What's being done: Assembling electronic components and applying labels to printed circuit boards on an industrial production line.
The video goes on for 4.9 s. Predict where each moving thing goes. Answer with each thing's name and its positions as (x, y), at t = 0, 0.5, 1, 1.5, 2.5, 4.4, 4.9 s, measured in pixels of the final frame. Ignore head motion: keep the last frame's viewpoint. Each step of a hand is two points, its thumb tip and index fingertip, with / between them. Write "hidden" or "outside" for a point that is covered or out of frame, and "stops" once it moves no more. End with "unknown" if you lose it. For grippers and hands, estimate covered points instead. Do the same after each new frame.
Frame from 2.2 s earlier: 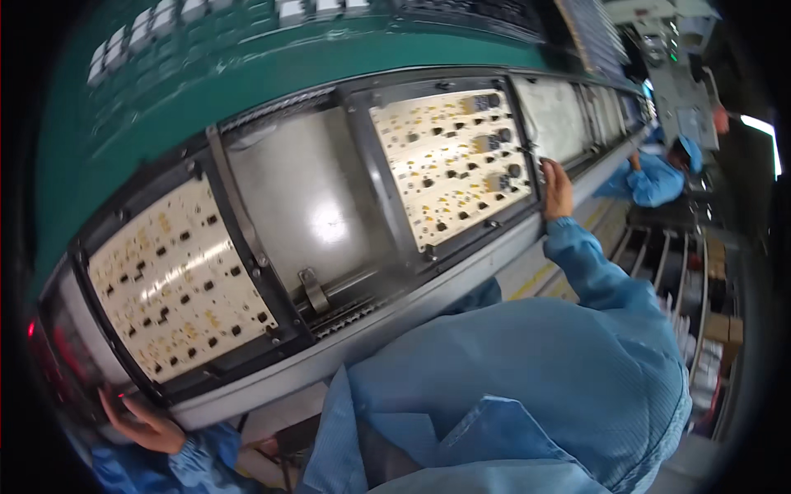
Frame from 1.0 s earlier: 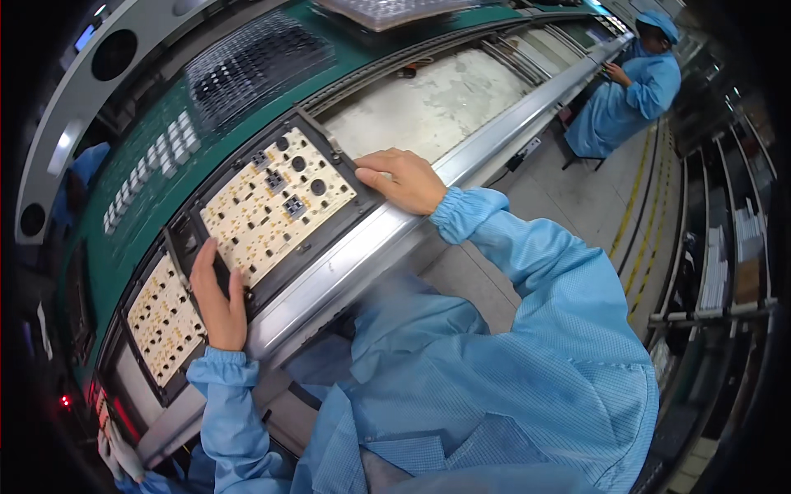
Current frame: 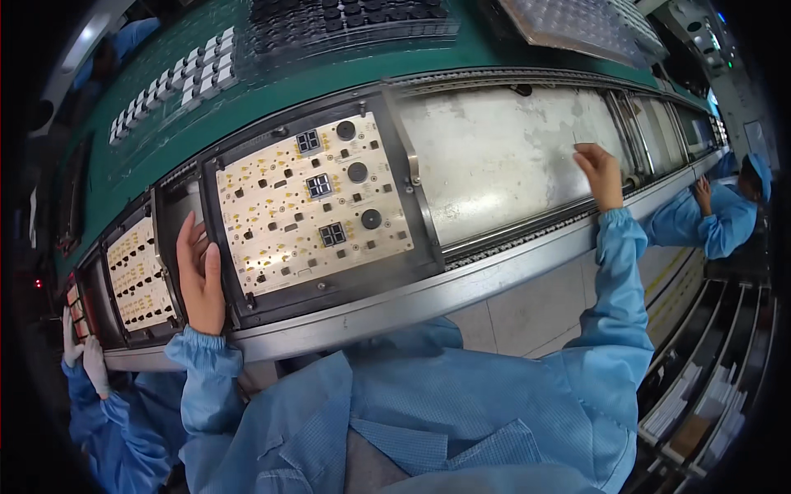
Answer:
left hand: (210, 249)/(192, 218) (220, 249)/(204, 216) (188, 245)/(179, 213) (237, 270)/(213, 228) (245, 272)/(201, 216) (181, 434)/(174, 398) (286, 361)/(280, 339)
right hand: (574, 155)/(573, 149) (574, 159)/(574, 154) (536, 165)/(539, 162) (550, 150)/(555, 148) (370, 14)/(370, 1) (525, 140)/(540, 159) (443, 185)/(460, 186)

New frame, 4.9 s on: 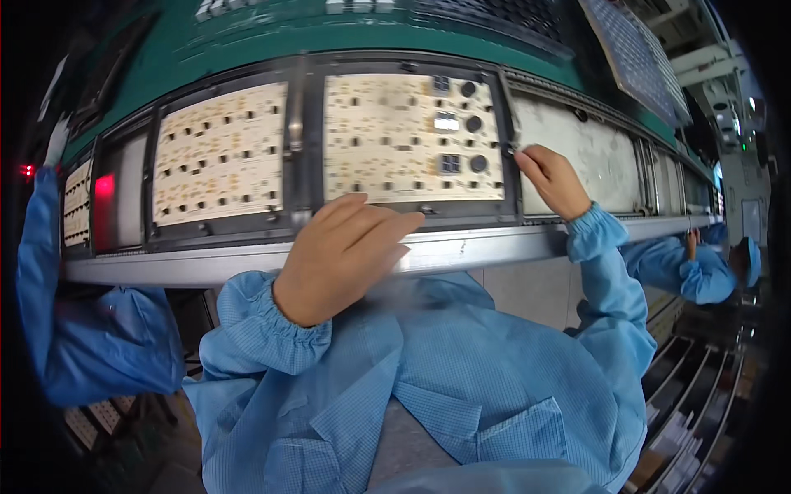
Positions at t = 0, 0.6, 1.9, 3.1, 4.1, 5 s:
black carrier with cream circuit board: (220, 154) (220, 154) (220, 154) (153, 178) (177, 160) (177, 160)
left hand: (396, 251)/(417, 221) (432, 226)/(443, 201) (301, 206)/(315, 173) (165, 207)/(173, 184) (151, 154)/(156, 131) (189, 41)/(195, 27)
right hand: (519, 156)/(523, 162) (480, 170)/(485, 151) (503, 184)/(517, 168) (557, 179)/(559, 173) (552, 178)/(551, 177) (531, 184)/(533, 181)

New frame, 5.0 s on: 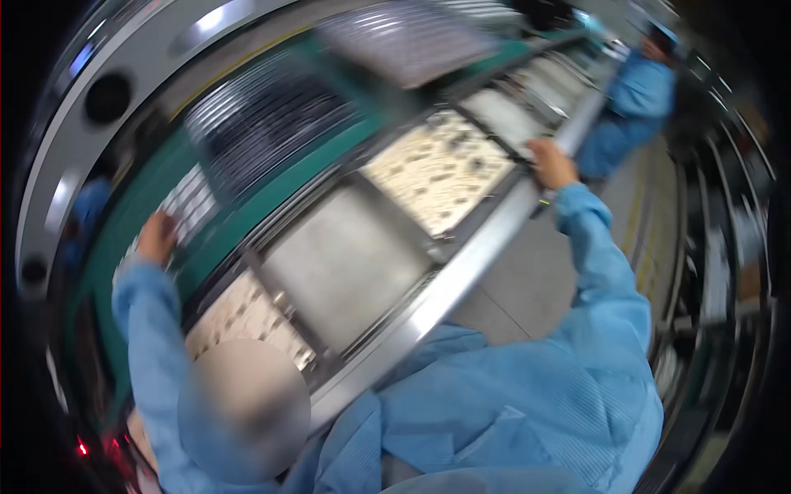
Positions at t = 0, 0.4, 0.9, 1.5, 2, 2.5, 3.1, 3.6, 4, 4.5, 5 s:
round black buzzer: hidden hidden hidden hidden hidden (287, 291) (262, 287) (240, 305) (211, 299) (209, 310) (207, 312)
white two-digit LED display: hidden hidden hidden hidden (169, 219) (204, 290) (227, 294) (234, 288) (228, 293) stops
left hand: (177, 230)/(175, 214) (193, 212)/(194, 200) (178, 225)/(178, 216) (179, 227)/(180, 213) (169, 224)/(169, 205) (213, 279)/(211, 263) (238, 293)/(232, 276) (242, 283)/(237, 274) (163, 251)/(156, 240) (162, 249)/(161, 240) (156, 242)/(152, 241)
right hand: (530, 156)/(528, 153) (558, 153)/(555, 151) (554, 160)/(549, 155) (487, 187)/(477, 182) (347, 301)/(336, 293) (343, 260)/(335, 249) (320, 256)/(312, 240) (301, 269)/(292, 253) (278, 251)/(264, 237) (267, 265)/(255, 259) (268, 263)/(258, 254)

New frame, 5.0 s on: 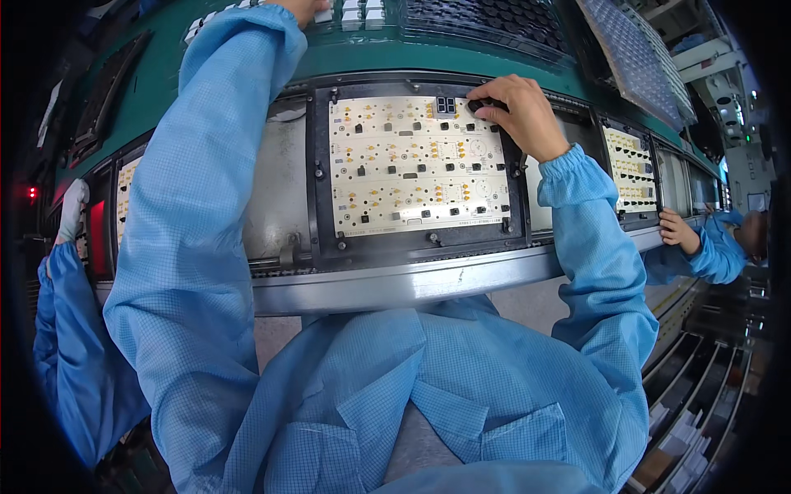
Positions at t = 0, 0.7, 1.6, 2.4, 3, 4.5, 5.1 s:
black carrier with cream circuit board: (418, 164) (418, 164) (452, 173) (405, 155) (405, 155) (405, 155) (524, 155)
round black buzzer: (477, 106) (612, 131) stops
round black buzzer: hidden hidden hidden hidden (460, 75) (614, 167) (638, 168)
white two-digit LED display: (323, 14) (495, 119) (532, 159) (611, 160) stops
white two-digit LED display: hidden hidden hidden hidden hidden outside (548, 64)
left hand: (326, 6)/(319, 3) (483, 118)/(488, 92) (500, 163)/(507, 146) (353, 38)/(356, 21) (306, 45)/(311, 29) outside (523, 64)/(502, 45)
right hand: (481, 113)/(475, 97) (553, 117)/(557, 109) (571, 147)/(561, 156) (452, 37)/(462, 32) (449, 76)/(451, 66) (593, 164)/(592, 150) (606, 151)/(601, 164)

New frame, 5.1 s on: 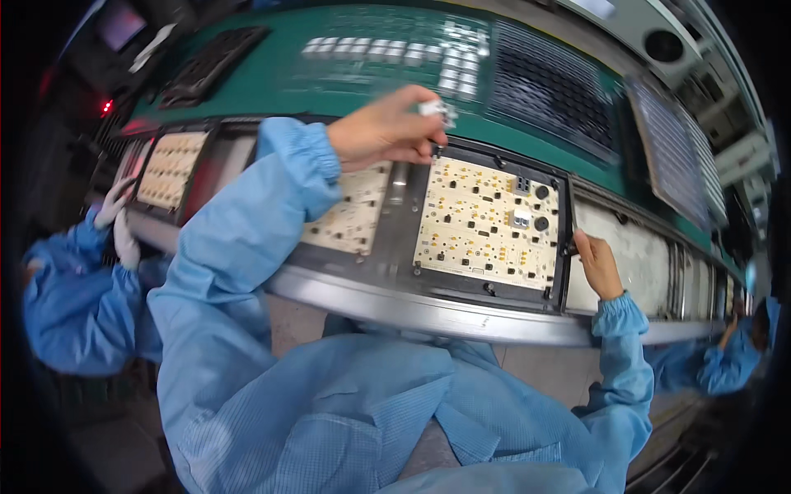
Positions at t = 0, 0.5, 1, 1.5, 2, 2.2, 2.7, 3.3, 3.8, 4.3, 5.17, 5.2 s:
black carrier with cream circuit board: (488, 224) (492, 219) (474, 214) stops
round black buzzer: hidden hidden hidden hidden (576, 164) (556, 198) (545, 251) (535, 250) (540, 249) (544, 251) (554, 247) (552, 246)
white two-digit LED display: (436, 114) (450, 172) (481, 204) (500, 242) (499, 245) (491, 240) (507, 248) stops
left hand: (438, 119)/(440, 106) (453, 165)/(456, 158) (438, 195)/(447, 179) (464, 244)/(484, 220) (468, 249)/(490, 229) (469, 240)/(486, 222) (504, 212)/(508, 202) (459, 62)/(460, 60) (455, 59)/(449, 53) (458, 55)/(451, 45) (348, 74)/(363, 75) (347, 84)/(360, 83)
right hand: (579, 230)/(578, 248) (575, 220)/(575, 236) (587, 132)/(592, 128) (570, 103)/(575, 101) (575, 174)/(573, 154) (558, 207)/(556, 184) (551, 262)/(545, 241) (545, 262)/(540, 241) (553, 258)/(542, 239) (556, 258)/(544, 242) (569, 256)/(559, 248) (569, 257)/(559, 250)

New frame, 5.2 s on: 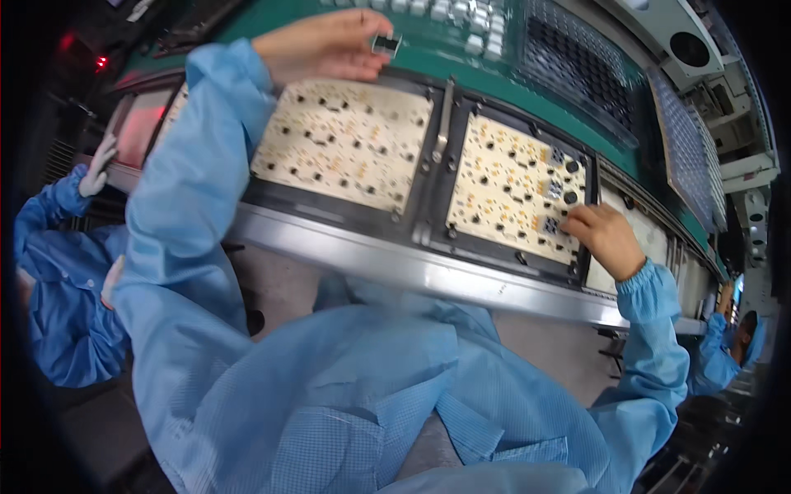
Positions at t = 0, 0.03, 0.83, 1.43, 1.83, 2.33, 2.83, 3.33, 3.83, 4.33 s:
round black buzzer: (567, 226) (565, 225) (563, 236) (618, 251) (613, 242) (594, 228) (572, 214) (528, 219) (536, 234) (542, 231)
white two-digit LED display: (386, 46) (376, 52) (378, 108) (316, 104) (305, 108) (294, 123) (267, 83) (335, 75) (352, 87) (344, 85)
left hand: (379, 26)/(391, 30) (376, 37)/(386, 37) (371, 123)/(382, 93) (301, 119)/(314, 87) (293, 121)/(306, 90) (279, 136)/(287, 103) (258, 95)/(267, 65) (327, 88)/(337, 64) (341, 100)/(353, 74) (337, 97)/(348, 70)
right hand: (581, 236)/(572, 228) (581, 237)/(572, 230) (565, 247)/(565, 232) (624, 255)/(633, 242) (613, 242)/(628, 234) (634, 271)/(645, 264) (573, 214)/(596, 202) (530, 228)/(531, 212) (542, 244)/(540, 226) (546, 239)/(547, 223)

